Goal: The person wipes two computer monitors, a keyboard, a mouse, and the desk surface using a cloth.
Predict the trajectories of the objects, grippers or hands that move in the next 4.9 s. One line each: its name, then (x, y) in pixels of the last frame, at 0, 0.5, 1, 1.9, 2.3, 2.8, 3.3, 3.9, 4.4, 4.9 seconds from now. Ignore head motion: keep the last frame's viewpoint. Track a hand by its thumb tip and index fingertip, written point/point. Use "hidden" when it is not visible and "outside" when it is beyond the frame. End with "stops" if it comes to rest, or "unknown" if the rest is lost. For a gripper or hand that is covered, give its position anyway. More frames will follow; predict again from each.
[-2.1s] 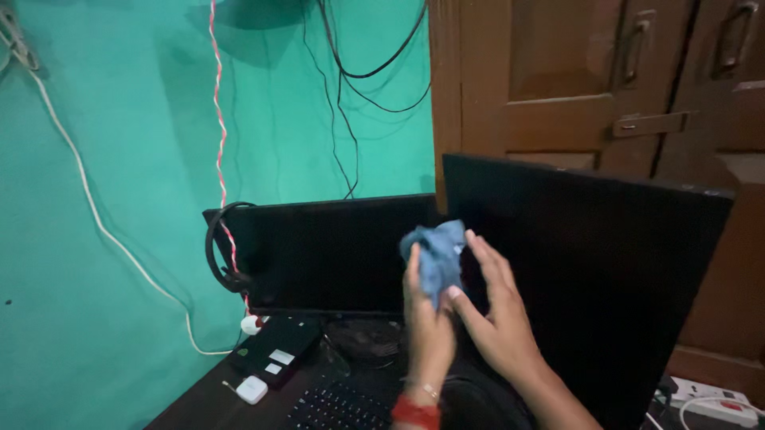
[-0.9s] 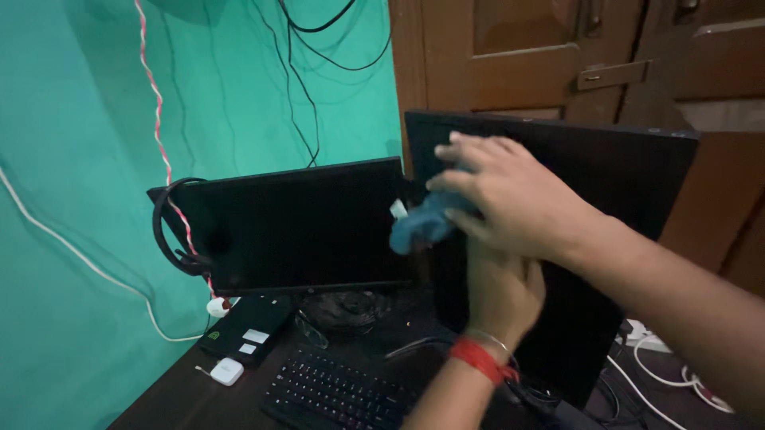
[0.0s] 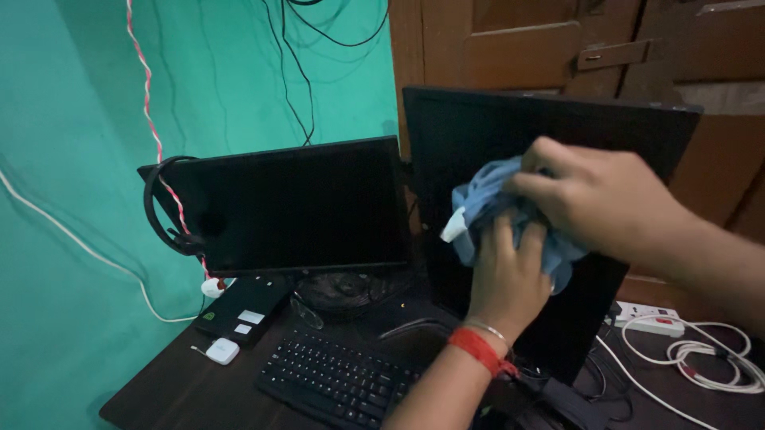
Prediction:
blue cloth: (508, 215) (505, 332) (447, 346) (408, 386) (359, 365) (312, 343) (360, 372) (323, 357) (318, 333) (379, 359)
left hand: (541, 265)/(541, 223) (509, 366)/(521, 335) (342, 303)/(336, 306) (298, 376)/(269, 374) (294, 378)/(268, 372) (299, 388)/(268, 370) (290, 378)/(268, 369) (289, 389)/(267, 378) (284, 389)/(264, 379) (284, 385)/(265, 374)
right hand: (533, 195)/(509, 173) (552, 321)/(516, 305) (460, 286)/(459, 290) (405, 417)/(386, 381) (345, 389)/(334, 363) (293, 359)/(285, 338) (349, 396)/(335, 371) (305, 376)/(292, 356) (297, 343)/(293, 327) (363, 371)/(360, 343)

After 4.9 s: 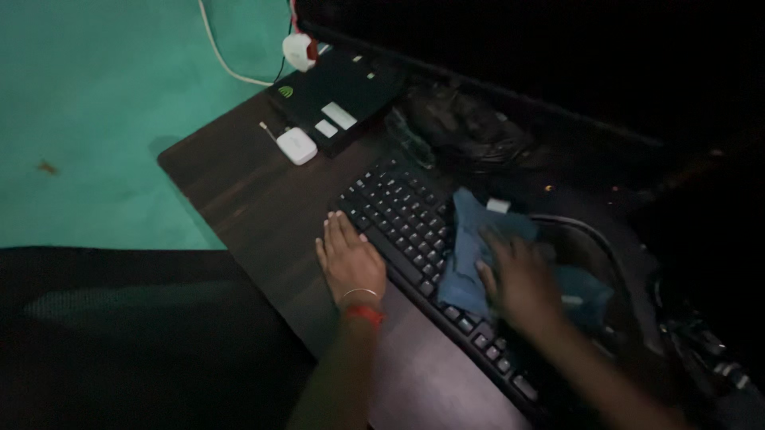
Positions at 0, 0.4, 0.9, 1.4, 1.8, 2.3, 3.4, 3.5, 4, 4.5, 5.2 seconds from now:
blue cloth: (508, 263) (551, 298) (511, 297) (441, 261) (542, 287) (649, 175) outside outside outside outside (699, 147)
left hand: (361, 235)/(338, 211) (363, 237)/(340, 213) (362, 235)/(338, 213) (361, 231)/(338, 208) (356, 223)/(329, 208) (598, 189)/(581, 199) outside outside outside outside (640, 63)/(677, 15)
right hand: (477, 268)/(485, 228) (521, 306)/(530, 264) (452, 337)/(451, 286) (430, 310)/(411, 281) (546, 325)/(523, 313) outside/(759, 143) outside outside outside outside outside

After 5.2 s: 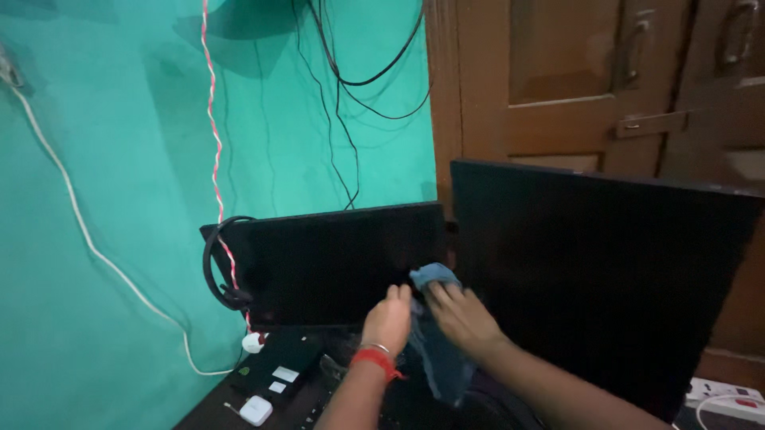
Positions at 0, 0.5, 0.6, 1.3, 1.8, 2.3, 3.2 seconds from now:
blue cloth: (438, 334) (491, 252) (520, 265) (640, 270) (626, 320) (571, 358) (469, 429)
left hand: (402, 309)/(406, 290) (445, 160)/(441, 129) (498, 168)/(494, 131) (619, 209)/(613, 158) (627, 339)/(611, 279) (561, 376)/(545, 322) outside/(407, 403)
right hand: (465, 335)/(435, 294) (491, 180)/(496, 167) (517, 188)/(525, 173) (661, 236)/(644, 170) (649, 379)/(629, 308) (599, 400)/(566, 345) outside

